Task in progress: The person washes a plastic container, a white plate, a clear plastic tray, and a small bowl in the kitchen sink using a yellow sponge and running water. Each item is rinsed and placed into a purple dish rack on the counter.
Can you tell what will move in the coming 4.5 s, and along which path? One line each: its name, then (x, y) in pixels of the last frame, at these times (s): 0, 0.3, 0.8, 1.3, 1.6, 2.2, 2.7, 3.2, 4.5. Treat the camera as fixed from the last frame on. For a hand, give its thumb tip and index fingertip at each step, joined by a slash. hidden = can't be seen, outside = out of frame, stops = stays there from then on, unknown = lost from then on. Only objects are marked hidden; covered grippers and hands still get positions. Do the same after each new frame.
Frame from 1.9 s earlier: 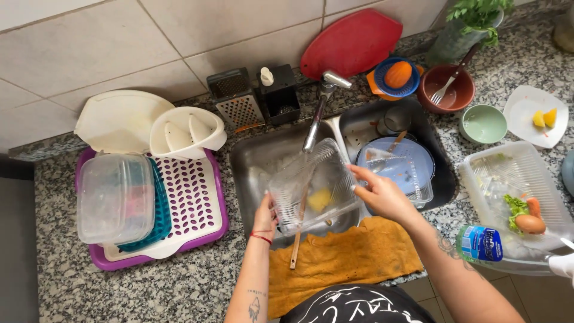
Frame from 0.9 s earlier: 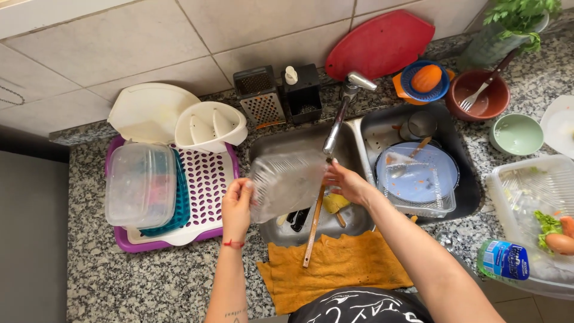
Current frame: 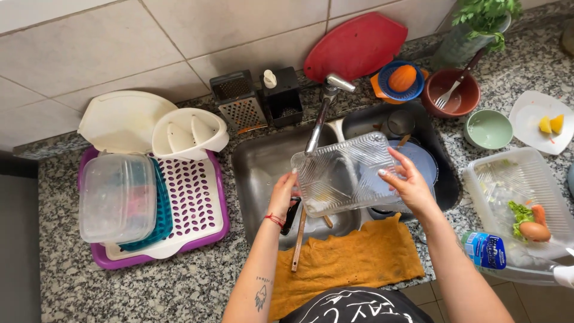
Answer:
large clear plastic tray: (345, 174) (344, 169) (285, 161) (321, 188) (318, 189) (333, 182) (331, 199) (313, 215) (325, 235)
left hand: (297, 173)/(294, 174) (301, 170)/(289, 169) (250, 172)/(238, 155) (280, 191)/(274, 180) (272, 170)/(283, 172) (309, 186)/(290, 176) (298, 183)/(292, 182) (271, 218)/(270, 208) (207, 179)/(201, 175)
right hand: (380, 173)/(391, 147) (370, 178)/(395, 149) (322, 167)/(330, 157) (343, 195)/(362, 171) (348, 224)/(350, 201) (393, 187)/(373, 174) (357, 223)/(362, 177) (357, 254)/(331, 228) (378, 269)/(348, 246)

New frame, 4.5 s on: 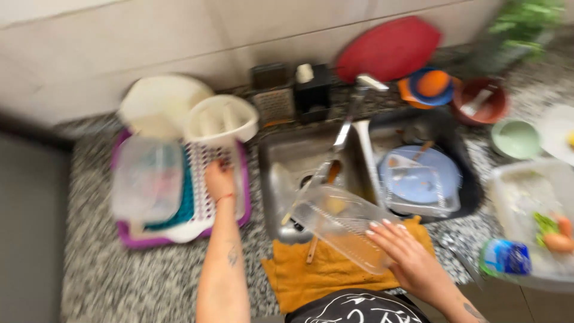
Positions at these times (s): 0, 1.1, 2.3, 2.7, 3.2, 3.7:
large clear plastic tray: (345, 228) (360, 246) (554, 82) stops
left hand: (230, 166)/(225, 162) (301, 235)/(299, 214) (371, 245)/(367, 234) (396, 240)/(393, 230) (398, 247)/(394, 237) (431, 194)/(432, 183)
right hand: (397, 264)/(370, 237) (420, 283)/(389, 256) outside (531, 139)/(536, 131) (464, 171)/(469, 164) (479, 186)/(477, 184)

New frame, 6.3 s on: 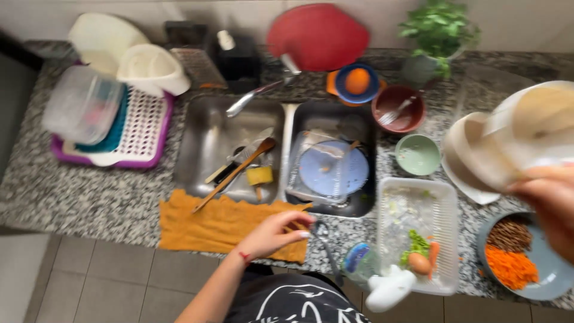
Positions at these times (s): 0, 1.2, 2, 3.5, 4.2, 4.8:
small white bowl: (536, 130) (177, 145) (209, 123) (228, 141) (206, 126) (209, 117)
small beige bowl: (475, 153) hidden hidden (209, 125) stops
yellow sponge: (259, 175) (252, 188) hidden hidden hidden hidden
left hand: (306, 234)/(314, 221) (204, 146)/(208, 138) (236, 117)/(241, 118) (240, 143)/(244, 140) (225, 114)/(229, 129) (227, 111)/(229, 121)
right hand: (526, 193)/(515, 187) (263, 195)/(271, 189) (239, 143)/(244, 143) (233, 112)/(239, 120) (249, 122)/(250, 133) (239, 114)/(241, 126)

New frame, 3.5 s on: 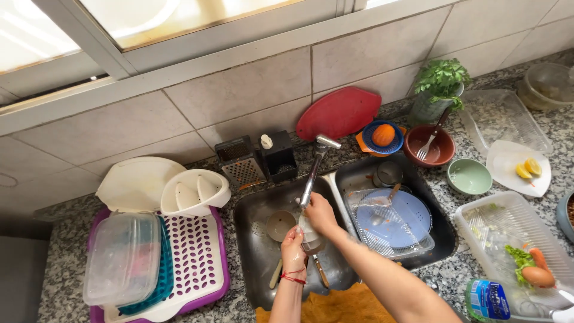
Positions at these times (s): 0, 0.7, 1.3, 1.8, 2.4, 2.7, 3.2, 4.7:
small white bowl: (309, 233) (303, 230) (300, 222) (301, 225) (306, 225) (305, 226) (302, 225) (313, 225)
left hand: (300, 230)/(300, 225) (284, 207)/(291, 220) (285, 204)/(289, 213) (284, 208)/(291, 219) (301, 207)/(306, 205) (302, 207)/(308, 205) (294, 210)/(291, 205) (294, 215)/(300, 207)
right hand: (296, 203)/(301, 208) (309, 206)/(315, 216) (300, 202)/(305, 213) (299, 200)/(303, 214) (310, 202)/(309, 210) (310, 205)/(307, 213) (307, 210)/(305, 214) (312, 208)/(306, 210)

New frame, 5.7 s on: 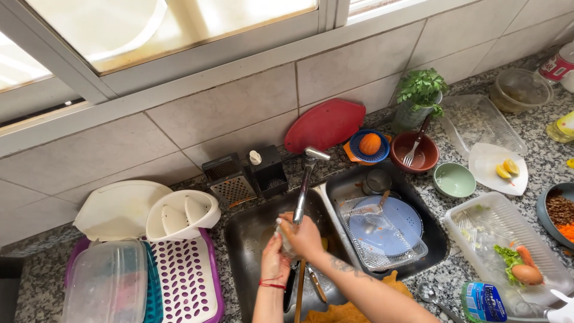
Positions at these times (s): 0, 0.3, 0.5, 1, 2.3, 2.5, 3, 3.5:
small white bowl: (286, 239) (283, 233) (292, 237) (292, 240) (186, 291) (186, 296) stops
small beige bowl: (271, 241) (271, 241) (271, 241) (271, 241) (271, 241) (271, 241) (283, 238) (303, 245)
yellow sponge: (323, 243) (323, 243) (323, 243) hidden (309, 237) (311, 240) (290, 232) hidden
left hand: (279, 235)/(281, 229) (283, 235)/(284, 228) (300, 256)/(308, 250) (281, 247)/(282, 247) (215, 283)/(173, 280) (267, 258)/(252, 247) (281, 248)/(273, 229) (295, 232)/(292, 225)
right hand: (282, 222)/(281, 215) (279, 215)/(284, 223) (305, 225)/(296, 221) (301, 223)/(292, 221) (317, 243)/(317, 226) (317, 255)/(319, 232) (298, 237)/(293, 227) (305, 240)/(306, 240)

